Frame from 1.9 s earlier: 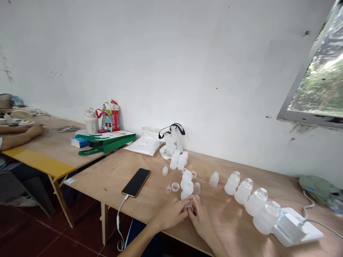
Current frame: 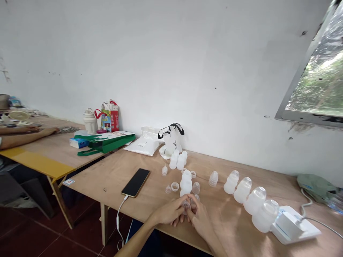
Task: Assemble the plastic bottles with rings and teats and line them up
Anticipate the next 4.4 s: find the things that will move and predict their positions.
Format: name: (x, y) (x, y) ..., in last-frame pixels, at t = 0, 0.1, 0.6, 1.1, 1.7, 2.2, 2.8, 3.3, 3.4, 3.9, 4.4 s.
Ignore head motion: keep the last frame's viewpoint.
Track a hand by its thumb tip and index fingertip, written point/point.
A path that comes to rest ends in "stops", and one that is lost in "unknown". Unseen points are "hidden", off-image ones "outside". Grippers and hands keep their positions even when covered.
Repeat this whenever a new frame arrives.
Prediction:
translucent plastic bottle: (186, 188) (186, 188) (186, 188) (186, 188) (186, 188) (186, 188) (185, 191) (181, 194) (180, 196) (179, 198) (183, 195)
screw ring with clear teat: (186, 206) (185, 205) (181, 203) (179, 199) (172, 174) (177, 175) (180, 179) (179, 180) (179, 181) (182, 186) (185, 191)
left hand: (187, 210)/(193, 206) (188, 209)/(192, 207) (186, 200)/(186, 208) (184, 202)/(184, 201) (175, 177)/(174, 168) (179, 181)/(176, 167) (185, 189)/(182, 172) (180, 182)/(182, 173) (180, 182)/(183, 174) (187, 192)/(191, 192) (189, 195)/(187, 195)
right hand: (183, 204)/(181, 199) (184, 205)/(181, 199) (182, 204)/(180, 196) (182, 204)/(181, 193) (183, 207)/(179, 196) (192, 200)/(195, 187) (189, 202)/(191, 187) (187, 203)/(186, 189) (187, 203)/(185, 190) (187, 203)/(185, 194) (189, 202)/(189, 189)

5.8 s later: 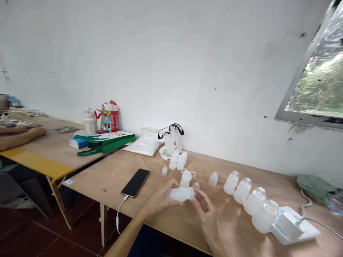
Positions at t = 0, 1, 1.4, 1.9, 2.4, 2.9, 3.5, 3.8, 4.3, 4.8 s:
translucent plastic bottle: (180, 194) (178, 190) (180, 192) (180, 191) (180, 191) (181, 191) (180, 192) (181, 193) (178, 185) (170, 178)
screw ring with clear teat: (191, 193) (193, 192) (196, 196) (196, 195) (195, 194) (196, 195) (194, 193) (191, 194) (189, 184) (182, 172)
left hand: (184, 205)/(180, 190) (183, 198)/(180, 186) (186, 199)/(182, 186) (186, 200)/(182, 186) (186, 198)/(182, 186) (187, 201)/(183, 187) (187, 203)/(187, 185) (182, 200)/(187, 184) (179, 190)/(182, 177) (175, 184)/(173, 171)
right hand: (193, 198)/(193, 190) (199, 196)/(196, 191) (201, 191)/(196, 191) (202, 193)/(200, 202) (199, 195)/(197, 196) (200, 194)/(199, 202) (198, 193)/(198, 204) (195, 195)/(196, 207) (197, 191)/(194, 202) (196, 200)/(195, 187)

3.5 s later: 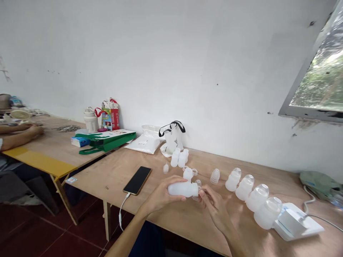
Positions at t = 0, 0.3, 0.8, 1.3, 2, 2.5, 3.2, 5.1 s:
translucent plastic bottle: (181, 189) (182, 190) (180, 183) (172, 176) (175, 178) (181, 189) (185, 194) (231, 186)
screw ring with clear teat: (196, 190) (193, 191) (191, 181) (183, 169) (188, 174) (194, 189) (197, 194) (234, 179)
clear dome bottle cap: (196, 197) (196, 197) (196, 195) (196, 194) (202, 189) (200, 189) (203, 194) (235, 177)
left hand: (188, 201)/(188, 182) (184, 197)/(189, 182) (181, 187)/(183, 174) (177, 181)/(174, 168) (179, 186)/(177, 171) (188, 200)/(186, 183) (191, 204)/(188, 187) (205, 230)/(207, 219)
right hand: (200, 191)/(199, 201) (196, 192)/(198, 204) (199, 188)/(195, 199) (198, 197)/(197, 184) (203, 189)/(203, 185) (199, 193)/(198, 185) (199, 198)/(200, 192) (229, 189)/(233, 189)

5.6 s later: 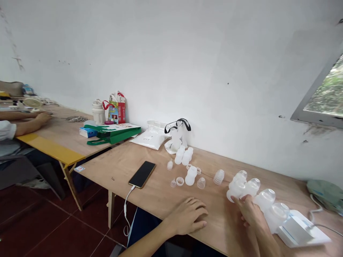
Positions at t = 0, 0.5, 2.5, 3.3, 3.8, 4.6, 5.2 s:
translucent plastic bottle: (235, 189) (237, 186) (229, 172) (234, 173) (237, 173) stops
screw ring with clear teat: (239, 183) (241, 179) (232, 168) (237, 168) (240, 168) stops
clear dome bottle cap: (241, 180) (243, 177) (233, 165) (238, 165) (241, 165) stops
left hand: (208, 228)/(210, 217) (208, 227)/(210, 218) (208, 227)/(210, 218) (207, 226)/(210, 217) (207, 227)/(210, 217) (200, 213)/(204, 205) (192, 203)/(196, 198)
right hand: (233, 195)/(237, 205) (228, 194)/(229, 198) (224, 187)/(226, 177) unknown

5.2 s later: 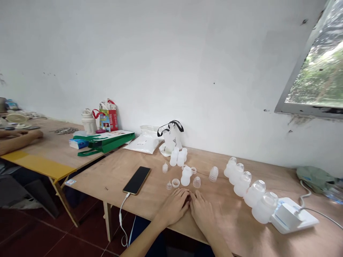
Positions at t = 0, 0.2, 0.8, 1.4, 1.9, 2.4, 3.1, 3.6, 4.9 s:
white screw ring: (176, 183) (176, 183) (176, 183) (179, 185) (182, 188) (184, 189) (184, 190) (186, 192) hidden
clear silicone teat: (169, 186) (169, 186) (169, 186) (184, 192) (185, 188) (187, 189) (184, 190) (189, 192) hidden
left hand: (188, 203)/(192, 198) (188, 203)/(193, 198) (183, 196)/(187, 196) (186, 194)/(184, 199) (184, 185)/(181, 192) (184, 186)/(183, 191) (189, 193)/(187, 183) (188, 197)/(192, 187) (190, 207)/(197, 207)
right hand: (195, 201)/(189, 193) (194, 200)/(189, 194) (192, 200)/(188, 196) (192, 200)/(188, 197) (186, 200)/(186, 198) (189, 195)/(189, 197) (192, 193)/(188, 194) (190, 195)/(189, 191) (191, 201)/(190, 200)

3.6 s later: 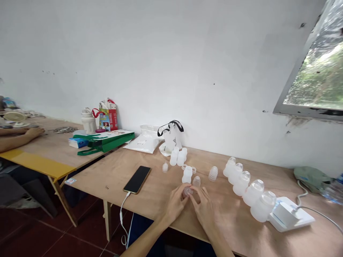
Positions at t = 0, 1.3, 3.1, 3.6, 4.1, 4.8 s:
white screw ring: (186, 191) hidden hidden (190, 195) (193, 203) (193, 201)
clear silicone teat: (189, 191) hidden hidden (190, 195) (193, 202) (193, 201)
left hand: (188, 196)/(192, 187) (190, 206)/(197, 205) (189, 204)/(197, 197) (192, 202)/(195, 192) (196, 210)/(199, 200) (199, 214)/(197, 196)
right hand: (190, 194)/(189, 190) (191, 200)/(190, 199) (192, 195)/(187, 191) (199, 188)/(197, 180) (201, 196)/(197, 188) (191, 173)/(192, 163)

